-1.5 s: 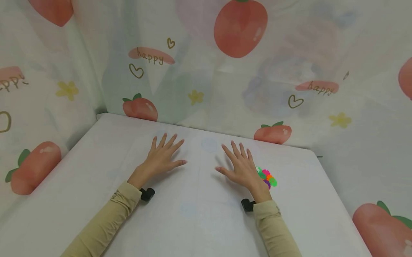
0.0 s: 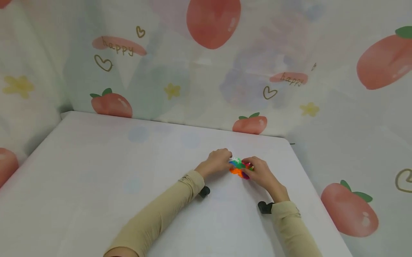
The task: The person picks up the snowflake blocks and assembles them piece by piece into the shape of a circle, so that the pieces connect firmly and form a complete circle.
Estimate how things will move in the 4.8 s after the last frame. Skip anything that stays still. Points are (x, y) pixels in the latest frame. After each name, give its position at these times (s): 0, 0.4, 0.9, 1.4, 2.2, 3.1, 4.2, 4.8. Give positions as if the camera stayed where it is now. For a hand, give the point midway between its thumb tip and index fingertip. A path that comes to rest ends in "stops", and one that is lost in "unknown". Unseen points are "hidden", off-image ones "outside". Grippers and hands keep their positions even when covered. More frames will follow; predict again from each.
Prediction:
blue snowflake block: (232, 163) (230, 163) (207, 161) (186, 157) (181, 150) (180, 154) (176, 160) (177, 158)
teal green snowflake block: (238, 165) (237, 165) (233, 165) (214, 155) (188, 149) (187, 151) (181, 153) (181, 151)
left hand: (239, 163) (235, 163) (214, 162) (194, 157) (188, 150) (192, 148) (188, 150) (187, 149)
right hand: (249, 166) (248, 166) (244, 164) (221, 154) (196, 146) (195, 146) (238, 156) (237, 165)

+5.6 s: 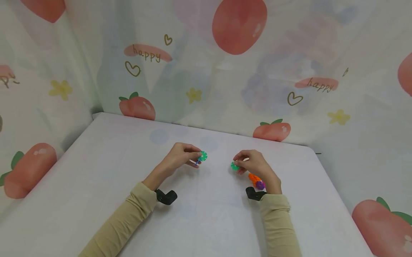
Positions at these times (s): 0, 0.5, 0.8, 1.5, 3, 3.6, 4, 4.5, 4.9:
blue snowflake block: (198, 162) (199, 162) (199, 162) (199, 164) (200, 174) (198, 173) stops
teal green snowflake block: (203, 156) (203, 157) (203, 157) (204, 159) (198, 167) stops
green snowflake block: (235, 166) (223, 159) (216, 156) (211, 156) (203, 161) (200, 160) stops
right hand: (241, 162) (230, 157) (224, 155) (219, 156) (214, 154) (253, 162) (265, 165) stops

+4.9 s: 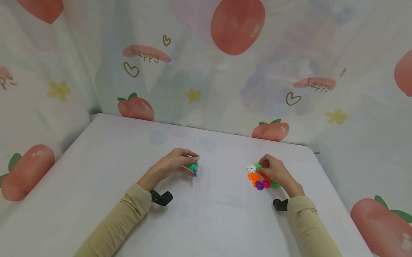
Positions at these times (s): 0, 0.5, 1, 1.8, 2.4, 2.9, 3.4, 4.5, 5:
blue snowflake block: (196, 174) (195, 173) (195, 173) (194, 175) (192, 175) (191, 175) (188, 173) (195, 183) (195, 182)
teal green snowflake block: (194, 168) (193, 166) (194, 165) (194, 168) (194, 168) (193, 169) (191, 166) (189, 177) (189, 177)
green snowflake block: (197, 161) (199, 158) (199, 159) (200, 162) (200, 164) hidden hidden (191, 170) (189, 169)
light green snowflake block: (257, 166) (243, 160) (222, 159) (207, 159) (206, 159) (204, 160) (203, 158) (191, 162) (189, 162)
left hand: (206, 158) (207, 158) (207, 160) (208, 162) (208, 162) (208, 162) (205, 160) (198, 165) (196, 164)
right hand: (265, 167) (250, 160) (229, 157) (214, 156) (212, 157) (210, 156) (210, 157) (227, 162) (252, 164)

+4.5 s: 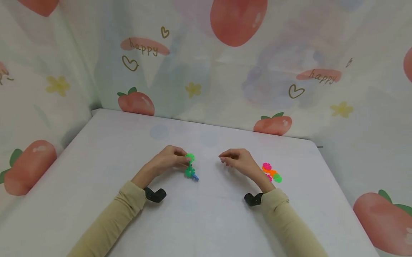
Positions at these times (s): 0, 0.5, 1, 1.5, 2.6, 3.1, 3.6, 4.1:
white snowflake block: (248, 164) (248, 164) (248, 165) (232, 161) (200, 154) (196, 154) (194, 154) (191, 154)
right hand: (228, 158) (254, 159) (256, 164) (240, 158) (209, 153) (205, 154) (203, 154) (208, 151)

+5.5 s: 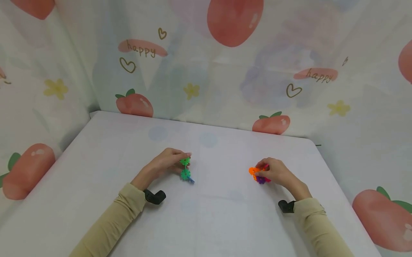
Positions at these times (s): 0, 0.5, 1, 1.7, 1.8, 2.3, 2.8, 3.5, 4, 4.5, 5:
blue snowflake block: (191, 181) (191, 181) (190, 181) (190, 182) (190, 182) (189, 183) (190, 184) (197, 176) (200, 178) stops
orange snowflake block: (255, 171) (253, 166) (231, 159) (208, 154) (203, 153) (197, 152) (196, 154) (189, 147) (186, 151) stops
left hand: (198, 158) (198, 158) (198, 158) (199, 158) (199, 158) (199, 158) (199, 159) (196, 151) stops
right hand: (263, 171) (258, 165) (238, 158) (215, 152) (211, 151) (205, 150) (202, 151) (211, 145) (241, 154) (260, 167) (259, 170)

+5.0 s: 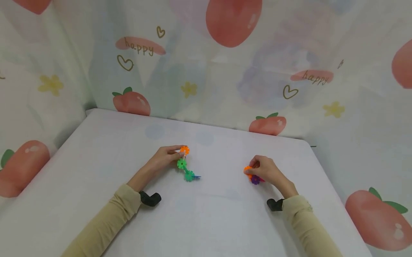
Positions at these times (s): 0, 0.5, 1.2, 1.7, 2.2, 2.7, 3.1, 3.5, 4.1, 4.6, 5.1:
blue snowflake block: (197, 177) (195, 180) (195, 182) (194, 183) (195, 187) (204, 183) (202, 182) stops
teal green snowflake block: (189, 176) (187, 177) (187, 179) (187, 180) (187, 184) (196, 182) stops
green snowflake block: (185, 170) (184, 171) (184, 173) (184, 174) (184, 177) (190, 178) (189, 178) stops
light green snowflake block: (182, 164) (181, 165) (181, 167) (181, 167) (181, 170) (186, 173) (184, 173) stops
white snowflake block: (184, 157) (184, 158) (184, 159) (184, 160) (185, 163) (186, 166) (184, 166) stops
orange snowflake block: (185, 151) (186, 152) (186, 154) (186, 154) (187, 156) (186, 159) (184, 160) stops
orange snowflake block: (248, 170) (234, 163) (208, 155) (195, 151) (193, 153) (191, 153) (187, 154) stops
purple snowflake block: (256, 180) (256, 180) (256, 180) (256, 180) (256, 180) (256, 180) (256, 180) (256, 180) (255, 181) (244, 173) (222, 162)
right hand: (255, 169) (241, 161) (217, 154) (204, 152) (201, 154) (204, 149) (225, 155) (243, 163) (262, 180) (254, 172) (230, 159)

